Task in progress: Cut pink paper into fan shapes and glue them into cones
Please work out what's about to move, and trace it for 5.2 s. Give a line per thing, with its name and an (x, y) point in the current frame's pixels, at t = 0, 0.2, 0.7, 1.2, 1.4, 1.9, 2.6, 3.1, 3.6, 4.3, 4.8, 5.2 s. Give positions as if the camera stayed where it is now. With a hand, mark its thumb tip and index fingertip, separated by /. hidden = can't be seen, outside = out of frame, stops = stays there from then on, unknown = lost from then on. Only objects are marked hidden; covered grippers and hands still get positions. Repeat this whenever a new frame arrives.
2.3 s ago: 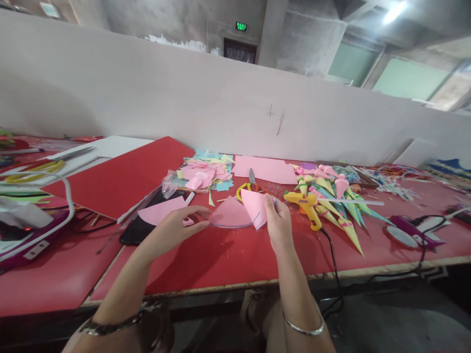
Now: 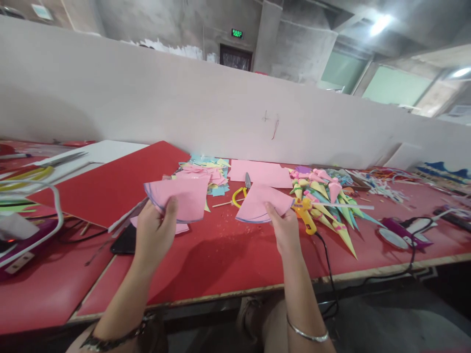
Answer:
pink fan-shaped paper piece: (180, 198) (193, 205) (201, 209) (225, 230) (232, 238) (212, 221) (227, 248) (229, 253) (231, 249) (230, 247) (232, 251) (235, 245)
pink fan-shaped paper stack: (263, 203) (257, 203) (236, 205) stops
left hand: (176, 198)/(182, 209) (188, 203)/(192, 207) (198, 209)/(195, 220) (217, 229)/(224, 224) (219, 241)/(231, 229) (214, 226)/(213, 232) (213, 249)/(220, 250) (211, 248)/(226, 247) (216, 252)/(219, 257) (212, 271)/(223, 274) (220, 270)/(232, 263) (228, 257)/(230, 260)
right hand: (266, 203)/(265, 202) (260, 207)/(257, 207) (252, 229)/(237, 207) (234, 228)/(225, 226) (237, 235)/(235, 235) (221, 258)/(222, 228) (240, 257)/(230, 243) (248, 249)/(243, 250) (237, 255)/(228, 254) (243, 269)/(236, 261) (253, 262)/(246, 267) (253, 261)/(249, 263)

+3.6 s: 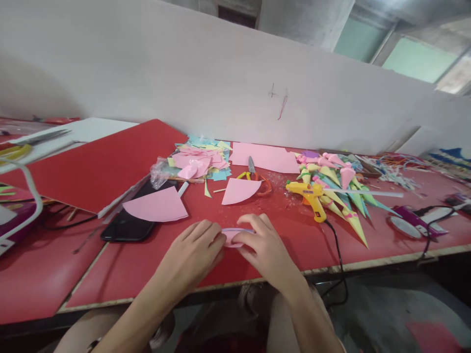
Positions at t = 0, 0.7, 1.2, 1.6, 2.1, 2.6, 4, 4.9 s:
left hand: (216, 241)/(220, 245) (213, 260)/(225, 262) (221, 258)/(234, 251) (230, 246)/(231, 248) (230, 241)/(231, 245) (230, 240)/(228, 243) (227, 243)/(215, 252) (227, 243)/(215, 250)
right hand: (239, 243)/(229, 242) (246, 257)/(238, 249) (257, 251)/(250, 256) (257, 250)/(253, 252) (257, 242)/(255, 247) (266, 240)/(263, 238) (253, 241)/(254, 246) (261, 239)/(258, 244)

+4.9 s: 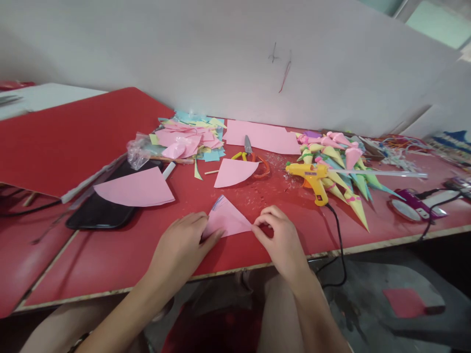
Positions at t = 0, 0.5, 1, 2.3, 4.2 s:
pink fan-shaped paper piece: (226, 220) (225, 219) (223, 219) (226, 220) (236, 237)
left hand: (219, 229)/(206, 236) (220, 228)/(205, 238) (220, 229)/(204, 234) (185, 245)/(217, 241) (218, 243)/(210, 252)
right hand: (256, 225)/(253, 231) (243, 228)/(243, 229) (240, 225)/(243, 229) (254, 226)/(247, 224) (239, 241)/(238, 243)

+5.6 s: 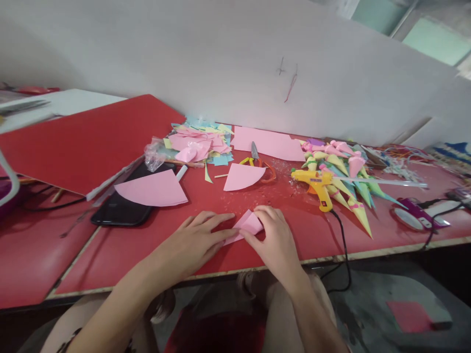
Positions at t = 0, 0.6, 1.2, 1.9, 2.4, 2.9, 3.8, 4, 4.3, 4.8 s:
pink fan-shaped paper piece: (246, 227) (244, 226) (245, 227) (241, 228) (243, 227) (239, 231) (238, 220) (240, 218) (242, 217) (236, 217)
left hand: (223, 240)/(240, 234) (222, 240)/(241, 229) (219, 241)/(237, 228) (214, 245)/(235, 220) (212, 244)/(237, 227) (211, 252)/(236, 228) (223, 246)/(239, 228) (224, 247)/(240, 226) (224, 261)/(241, 228) (237, 266)/(242, 221)
right hand: (243, 229)/(249, 216) (249, 231)/(251, 209) (278, 226)/(261, 208) (247, 260)/(240, 236) (275, 238)/(269, 228) (251, 232)/(235, 219) (256, 223)/(247, 224) (268, 228)/(253, 225) (300, 220)/(291, 221) (318, 195)/(323, 185)

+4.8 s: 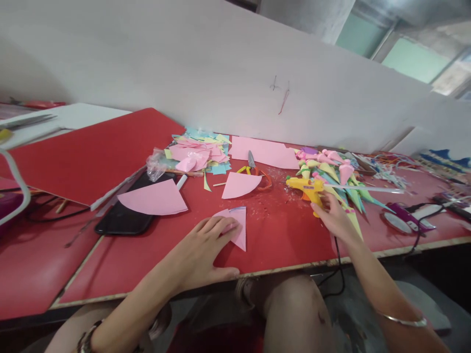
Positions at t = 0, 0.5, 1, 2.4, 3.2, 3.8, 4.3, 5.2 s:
yellow hot glue gun: (311, 189) (324, 180) (280, 211) (275, 217) (275, 207) (275, 199) (273, 194) (316, 192)
left hand: (236, 272)/(241, 228) (230, 273)/(236, 229) (232, 274)/(237, 226) (233, 275)/(235, 226) (233, 273)/(235, 228) (232, 275)/(234, 229) (231, 272)/(234, 226) (217, 232)/(226, 225)
right hand: (313, 202)/(317, 192) (322, 193)/(326, 187) (280, 227)/(285, 217) (287, 227)/(287, 225) (285, 218)/(287, 218) (284, 209)/(284, 207) (281, 205)/(281, 204) (315, 202)/(314, 198)

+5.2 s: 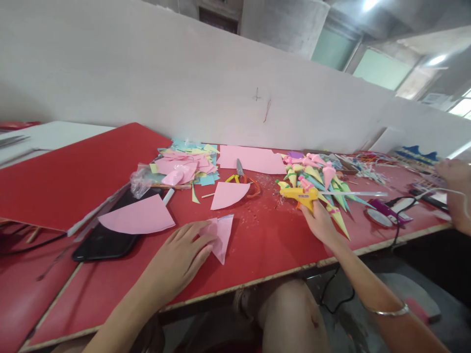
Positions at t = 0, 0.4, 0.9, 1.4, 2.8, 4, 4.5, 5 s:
pink fan-shaped paper piece: (221, 235) (218, 237) (219, 251) (214, 251) (213, 252) (216, 244) stops
left hand: (207, 247)/(217, 238) (193, 244)/(212, 236) (208, 270)/(212, 228) (210, 282)/(211, 217) (180, 258)/(206, 227) (186, 248)/(209, 237) (190, 248)/(209, 237) (190, 249)/(209, 242)
right hand: (304, 206)/(303, 202) (312, 219)/(311, 214) (245, 258)/(230, 227) (226, 250)/(218, 226) (219, 268)/(212, 271) (223, 274)/(212, 274) (223, 279)/(209, 275) (235, 242)/(229, 242)

